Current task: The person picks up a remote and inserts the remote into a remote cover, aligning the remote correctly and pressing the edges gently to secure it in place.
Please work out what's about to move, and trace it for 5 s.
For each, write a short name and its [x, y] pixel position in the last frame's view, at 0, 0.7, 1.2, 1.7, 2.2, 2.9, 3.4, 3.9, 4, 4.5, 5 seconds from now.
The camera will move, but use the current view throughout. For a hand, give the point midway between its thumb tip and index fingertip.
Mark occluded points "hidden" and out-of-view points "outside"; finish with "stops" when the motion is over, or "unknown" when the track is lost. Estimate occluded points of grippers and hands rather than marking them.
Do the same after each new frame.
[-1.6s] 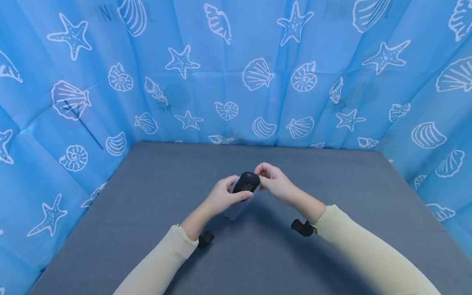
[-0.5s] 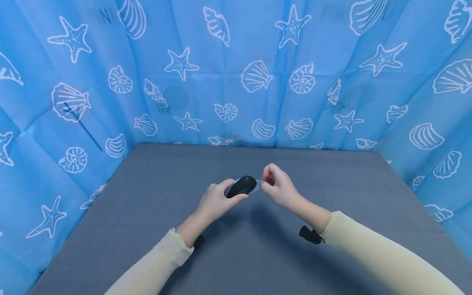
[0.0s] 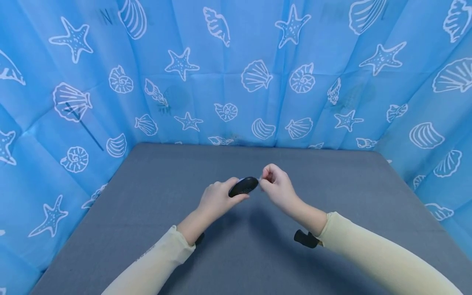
black remote control: [234, 192] [239, 191] [237, 193] [235, 191] [235, 179] [245, 173] [248, 175] stops
translucent silicone remote cover: [230, 193] [235, 193] [234, 195] [232, 192] [239, 188] [248, 179] [252, 183] stops
left hand: [250, 192] [252, 193] [250, 196] [250, 190] [245, 170] [240, 166] [244, 169] stops
right hand: [267, 179] [265, 176] [264, 180] [261, 184] [249, 191] [253, 174] stops

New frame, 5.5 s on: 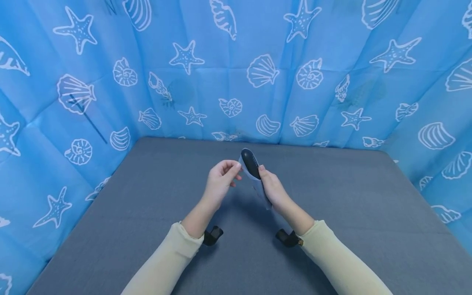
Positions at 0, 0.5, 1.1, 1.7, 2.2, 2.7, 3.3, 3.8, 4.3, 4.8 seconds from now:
black remote control: [256, 175] [254, 176] [252, 173] [251, 173] [259, 175] [257, 174] [257, 177] [259, 181] [262, 183] [263, 186]
translucent silicone remote cover: [255, 181] [254, 182] [256, 181] [257, 176] [260, 183] [257, 182] [258, 185] [260, 190] [263, 191] [263, 194]
left hand: [245, 165] [247, 166] [251, 171] [249, 176] [250, 171] [252, 169] [251, 178] [256, 182] [257, 177] [259, 179]

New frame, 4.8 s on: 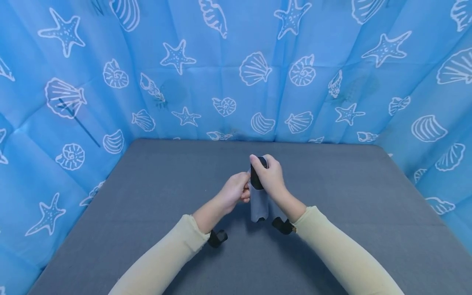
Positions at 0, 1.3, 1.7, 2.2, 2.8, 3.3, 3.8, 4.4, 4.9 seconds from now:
left hand: [254, 178] [248, 180] [246, 177] [249, 171] [251, 170] [251, 170] [254, 171] [245, 171] [244, 175]

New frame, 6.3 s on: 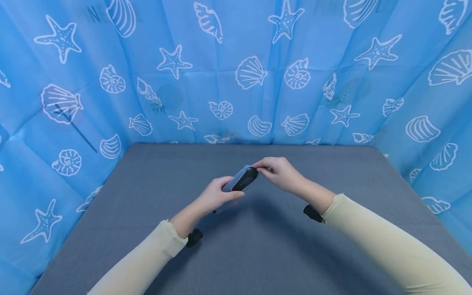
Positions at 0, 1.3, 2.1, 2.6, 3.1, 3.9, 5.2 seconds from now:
black remote control: [236, 187] [232, 188] [234, 191] [233, 190] [237, 192] [235, 197] [235, 189]
translucent silicone remote cover: [232, 184] [231, 185] [234, 188] [233, 188] [237, 189] [235, 197] [234, 187]
left hand: [248, 188] [248, 188] [252, 190] [251, 189] [254, 191] [252, 201] [254, 191]
right hand: [260, 170] [261, 171] [262, 179] [259, 181] [266, 183] [258, 193] [262, 177]

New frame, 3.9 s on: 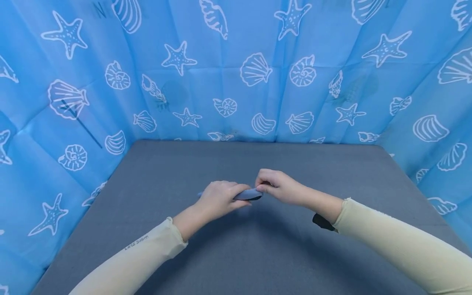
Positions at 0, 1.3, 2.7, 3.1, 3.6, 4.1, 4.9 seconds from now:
black remote control: [238, 195] [239, 187] [229, 181] [227, 177] [225, 172] stops
translucent silicone remote cover: [238, 194] [238, 184] [230, 179] [227, 177] stops
left hand: [256, 199] [257, 189] [249, 178] [245, 174] [241, 168] [233, 168] [228, 174]
right hand: [262, 191] [266, 175] [258, 174] [255, 177] stops

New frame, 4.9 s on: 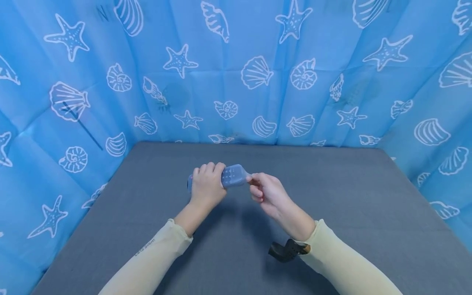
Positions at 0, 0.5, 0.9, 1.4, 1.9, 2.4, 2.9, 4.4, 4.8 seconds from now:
black remote control: [224, 177] [224, 182] [222, 184] [224, 190] [221, 198] [223, 203] [220, 206] [224, 216] [224, 211]
translucent silicone remote cover: [225, 177] [224, 182] [224, 184] [226, 189] [223, 196] [224, 201] [223, 205] [227, 216] [227, 210]
left hand: [229, 177] [231, 183] [232, 184] [239, 192] [241, 188] [242, 192] [239, 212] [240, 226] [237, 221]
right hand: [254, 178] [251, 187] [253, 185] [254, 178] [252, 178] [249, 179] [251, 203] [263, 220] [259, 202]

